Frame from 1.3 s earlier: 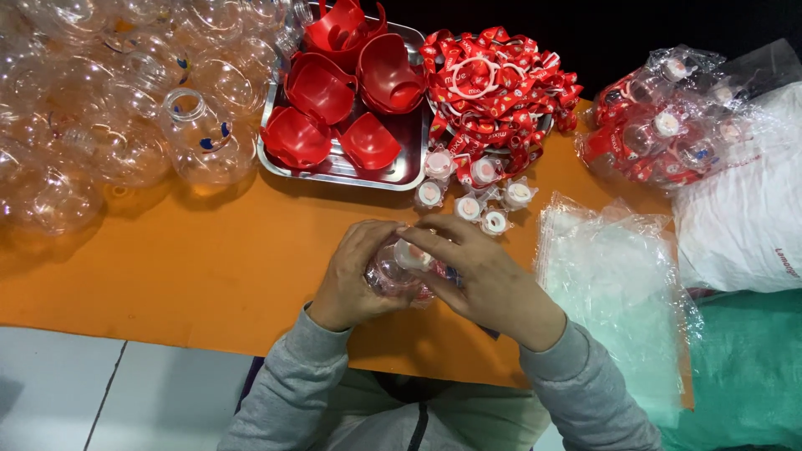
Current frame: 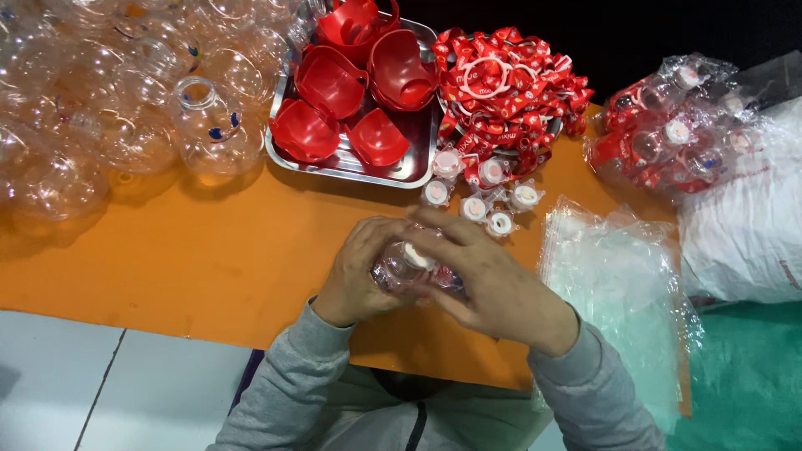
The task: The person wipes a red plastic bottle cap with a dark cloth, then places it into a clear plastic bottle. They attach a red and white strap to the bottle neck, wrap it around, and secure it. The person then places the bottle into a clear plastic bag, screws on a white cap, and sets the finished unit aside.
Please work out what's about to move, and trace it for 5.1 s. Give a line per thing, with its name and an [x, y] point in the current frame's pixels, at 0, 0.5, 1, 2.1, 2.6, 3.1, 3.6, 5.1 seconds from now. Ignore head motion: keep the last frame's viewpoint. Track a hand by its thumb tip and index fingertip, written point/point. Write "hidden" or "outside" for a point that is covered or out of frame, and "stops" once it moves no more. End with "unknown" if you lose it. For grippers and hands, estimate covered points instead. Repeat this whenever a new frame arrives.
bagged clear bottle with red base and white cap: [411, 267] [412, 263] [411, 268] [414, 262] [415, 265] [417, 265] [419, 263] [445, 280]
left hand: [431, 293]/[412, 229] [422, 289]/[411, 225] [430, 299]/[412, 228] [431, 287]/[415, 225] [431, 295]/[415, 231] [433, 292]/[416, 229] [428, 281]/[418, 226] [427, 279]/[424, 276]
right hand: [408, 291]/[396, 239] [406, 289]/[405, 212] [413, 275]/[398, 226] [408, 285]/[416, 199] [417, 284]/[409, 209] [418, 278]/[414, 209] [410, 265]/[422, 193] [465, 269]/[465, 254]

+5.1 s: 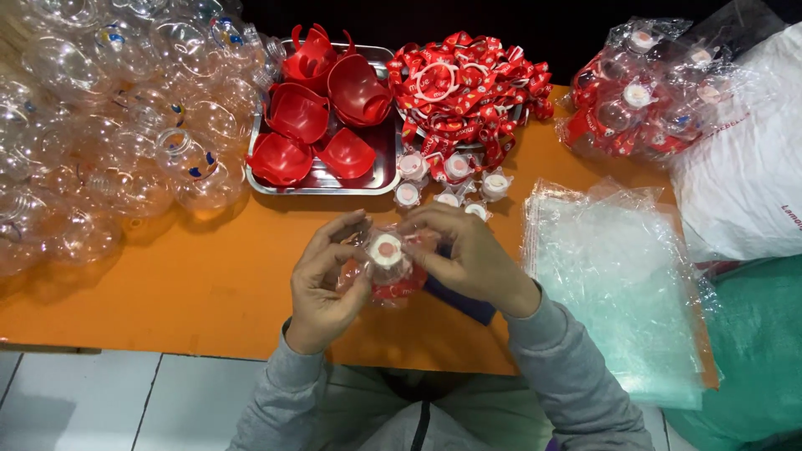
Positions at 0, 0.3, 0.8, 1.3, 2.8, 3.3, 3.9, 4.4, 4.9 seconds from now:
bagged clear bottle with red base and white cap: [388, 264] [396, 271] [408, 273] [405, 295] [516, 267] [630, 154] [568, 110] [565, 103] [564, 98]
left hand: [372, 265]/[368, 263] [367, 256]/[357, 261] [384, 267]/[383, 261] [355, 248]/[355, 235] [347, 252]/[357, 247] [462, 250]/[464, 245] [474, 248]/[478, 238] [575, 124]/[560, 74] [566, 120]/[559, 68]
right hand: [404, 251]/[404, 238] [408, 243]/[417, 241] [434, 244]/[445, 246] [440, 244]/[442, 234] [486, 317]/[553, 217] [588, 174]/[699, 130] [533, 127]/[613, 94] [539, 131]/[584, 100] [537, 158]/[600, 94]

